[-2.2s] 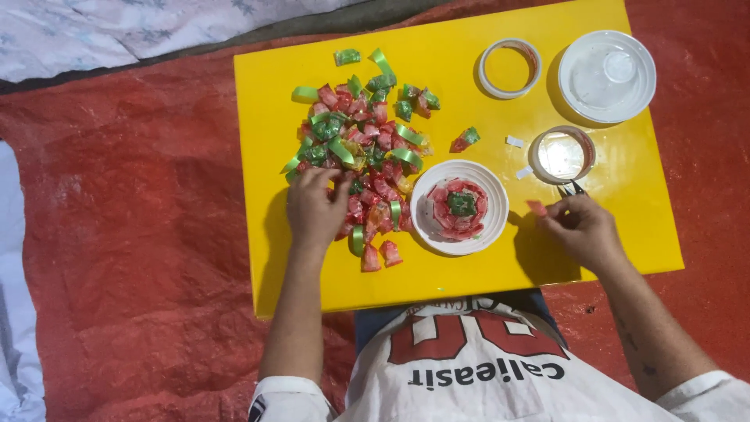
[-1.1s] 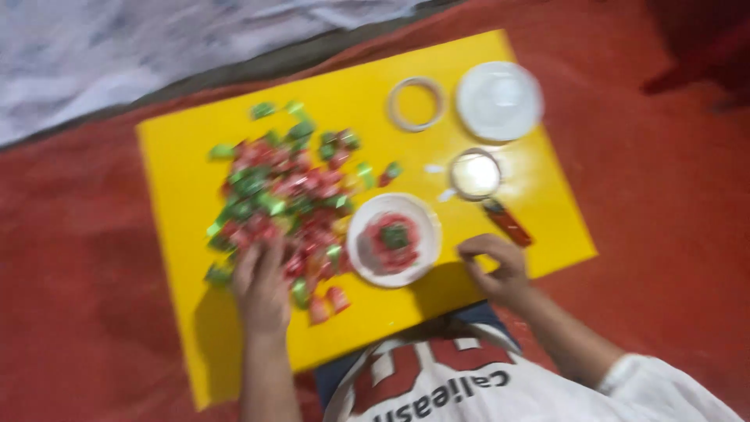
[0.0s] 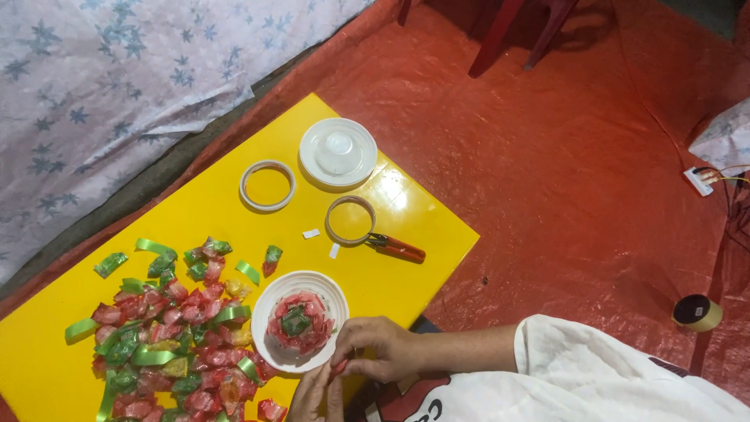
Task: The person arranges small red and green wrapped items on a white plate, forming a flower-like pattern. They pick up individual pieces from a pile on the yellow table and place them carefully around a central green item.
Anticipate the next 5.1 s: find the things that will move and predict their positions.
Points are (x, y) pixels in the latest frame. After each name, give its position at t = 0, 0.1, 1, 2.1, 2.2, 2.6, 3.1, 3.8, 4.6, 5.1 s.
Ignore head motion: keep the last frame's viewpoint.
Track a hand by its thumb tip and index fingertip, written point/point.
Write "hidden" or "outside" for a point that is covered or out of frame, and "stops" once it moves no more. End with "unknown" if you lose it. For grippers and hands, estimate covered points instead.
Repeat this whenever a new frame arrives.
white plate with candy flower: (300, 321) (300, 321) (300, 321) (320, 326) (320, 325) (309, 331) (316, 326) (314, 326) (315, 330) (314, 323)
red wrapped candy: (339, 367) (339, 366) (359, 297) (358, 325) (358, 331) (347, 337) hidden hidden hidden hidden
left hand: (341, 378)/(335, 358) (342, 375)/(335, 360) (326, 372)/(318, 360) (315, 378)/(312, 370) (316, 379)/(309, 368) (338, 373)/(291, 317) (349, 361)/(315, 297) (344, 358)/(316, 300) (306, 355)/(257, 329) (304, 375)/(283, 364)
right hand: (341, 372)/(333, 365) (341, 370)/(334, 365) (354, 306)/(352, 295) (362, 322)/(356, 321) (361, 325)/(356, 325) (352, 333)/(346, 333) (349, 330)/(345, 332) (346, 328)/(347, 325) (361, 328)/(352, 316) (359, 330)/(355, 327)

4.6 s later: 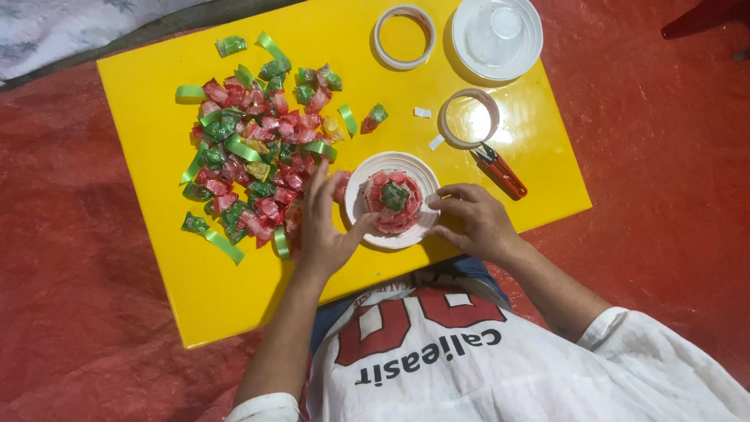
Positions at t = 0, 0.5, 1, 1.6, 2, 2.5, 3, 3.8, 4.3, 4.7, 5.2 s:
red wrapped candy: hidden hidden hidden hidden (232, 140) (246, 152) (272, 165) (409, 276) (416, 270) (413, 261) (403, 221)
left hand: (377, 216)/(343, 170) (362, 234)/(350, 213) (251, 175)/(252, 167) (258, 141)/(255, 124) (237, 145)/(246, 132) (245, 158)/(251, 137) (270, 172)/(273, 161) (409, 281)/(410, 265) (412, 277)/(413, 267) (401, 263)/(407, 249) (379, 184)/(373, 159)
right hand: (432, 223)/(430, 207) (427, 224)/(424, 219) (415, 239)/(414, 227) (419, 231)/(418, 225) (419, 230)/(416, 224) (418, 228)/(415, 223) (415, 225)/(413, 222) (427, 286)/(417, 275) (421, 284)/(404, 259) (419, 266)/(407, 253) (408, 217)/(406, 217)

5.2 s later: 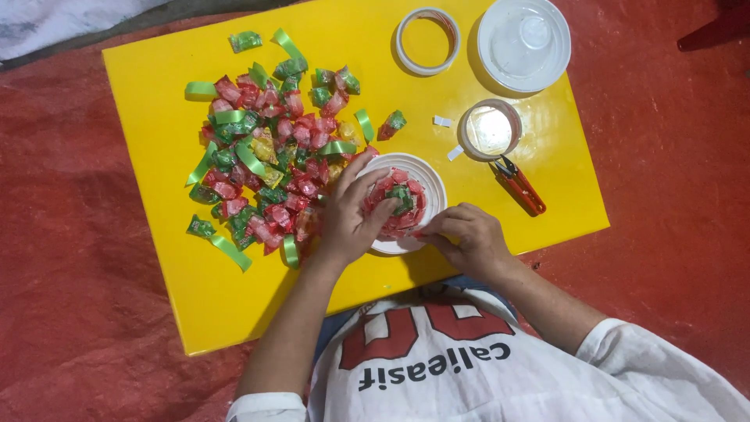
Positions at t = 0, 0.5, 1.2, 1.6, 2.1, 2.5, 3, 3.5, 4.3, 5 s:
red wrapped candy: (229, 90) (229, 90) (229, 90) (229, 90) (229, 90) (229, 90) (229, 90) (216, 95) (195, 103) (184, 119)
left hand: (397, 199)/(391, 171) (420, 215)/(413, 179) (400, 250)/(410, 174) (398, 245)/(411, 175) (403, 249)/(407, 167) (404, 231)/(361, 155) (229, 168)/(226, 162) (245, 94)/(220, 87) (190, 100)/(183, 87) (196, 123)/(202, 112)
right hand: (423, 232)/(421, 232) (420, 227)/(417, 228) (421, 229)/(421, 226) (417, 226)/(418, 226) (424, 233)/(423, 231) (438, 234)/(433, 228) (421, 254)/(418, 251) (429, 262)/(431, 246) stops

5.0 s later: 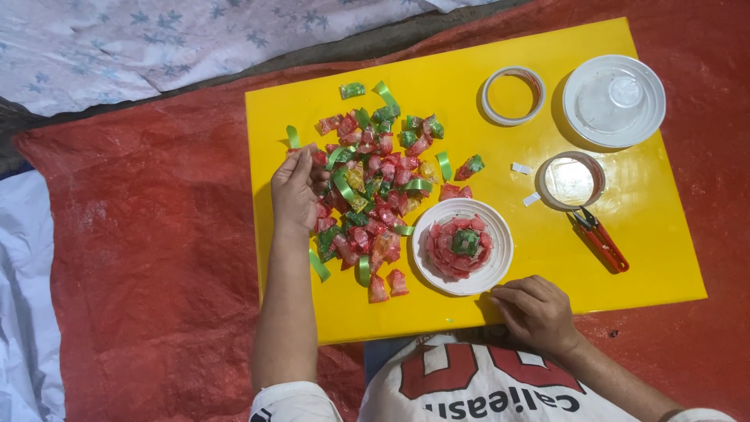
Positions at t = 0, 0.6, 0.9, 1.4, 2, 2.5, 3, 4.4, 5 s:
red wrapped candy: (316, 158) (317, 169) (331, 176) (349, 195) hidden hidden hidden hidden hidden
red wrapped candy: hidden hidden hidden hidden hidden hidden (330, 134) (350, 141) (348, 135)
left hand: (309, 154)/(314, 146) (324, 177)/(323, 166) (334, 181)/(336, 178) (348, 205)/(347, 189) (340, 164)/(337, 156) (356, 128)/(348, 120) (333, 138)/(330, 122) (353, 150)/(351, 144) (340, 144)/(343, 143)

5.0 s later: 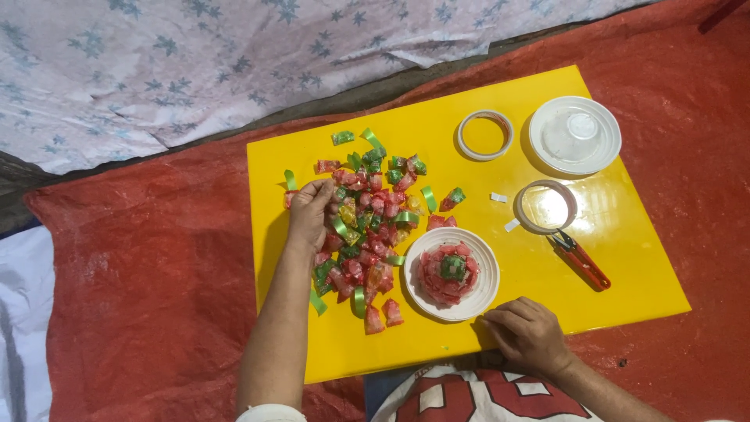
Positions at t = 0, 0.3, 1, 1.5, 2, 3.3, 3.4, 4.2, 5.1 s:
red wrapped candy: hidden hidden (330, 166) (360, 218) (403, 297) (494, 326) (492, 313) (474, 306) (468, 301)
left hand: (331, 184)/(335, 183) (341, 183)/(345, 186) (332, 168)/(338, 150) (364, 224)/(351, 198) (398, 290)/(394, 287) (470, 354)/(470, 345) (458, 343)/(455, 331) (469, 313)/(455, 251) (458, 315)/(454, 250)
right hand: (485, 323)/(487, 316) (485, 322)/(487, 315) (486, 322)/(489, 316) (489, 325)/(494, 316) (492, 324)/(491, 314) (492, 328)/(489, 321) (492, 317)/(491, 309) (482, 308)/(477, 301) (472, 302)/(474, 298)

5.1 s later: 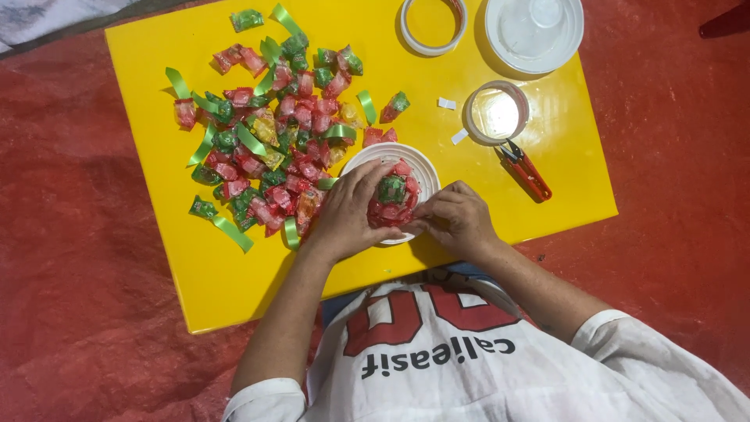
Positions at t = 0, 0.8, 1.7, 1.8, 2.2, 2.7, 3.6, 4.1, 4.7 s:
red wrapped candy: (185, 113) (185, 113) (185, 113) (185, 113) (183, 116) (185, 128) (325, 191) (396, 225) (397, 227)
green ribbon strip: (177, 82) (177, 82) (177, 82) (177, 82) (177, 82) (183, 111) (330, 234) (396, 268) (382, 271)
left hand: (399, 234)/(393, 163) (399, 234)/(393, 165) (295, 173)/(262, 138) (250, 169)/(225, 147) (186, 113)/(178, 115) (196, 130)/(186, 132) (337, 200)/(334, 209) (390, 260)/(398, 247) (395, 257)/(395, 240)
right hand: (413, 219)/(415, 215) (412, 217)/(415, 218) (429, 229)/(429, 222) (429, 230)/(429, 224) (433, 233)/(431, 228) (432, 233)/(430, 229) (430, 233)/(425, 227) (415, 226)/(395, 218) (408, 240)/(393, 221)

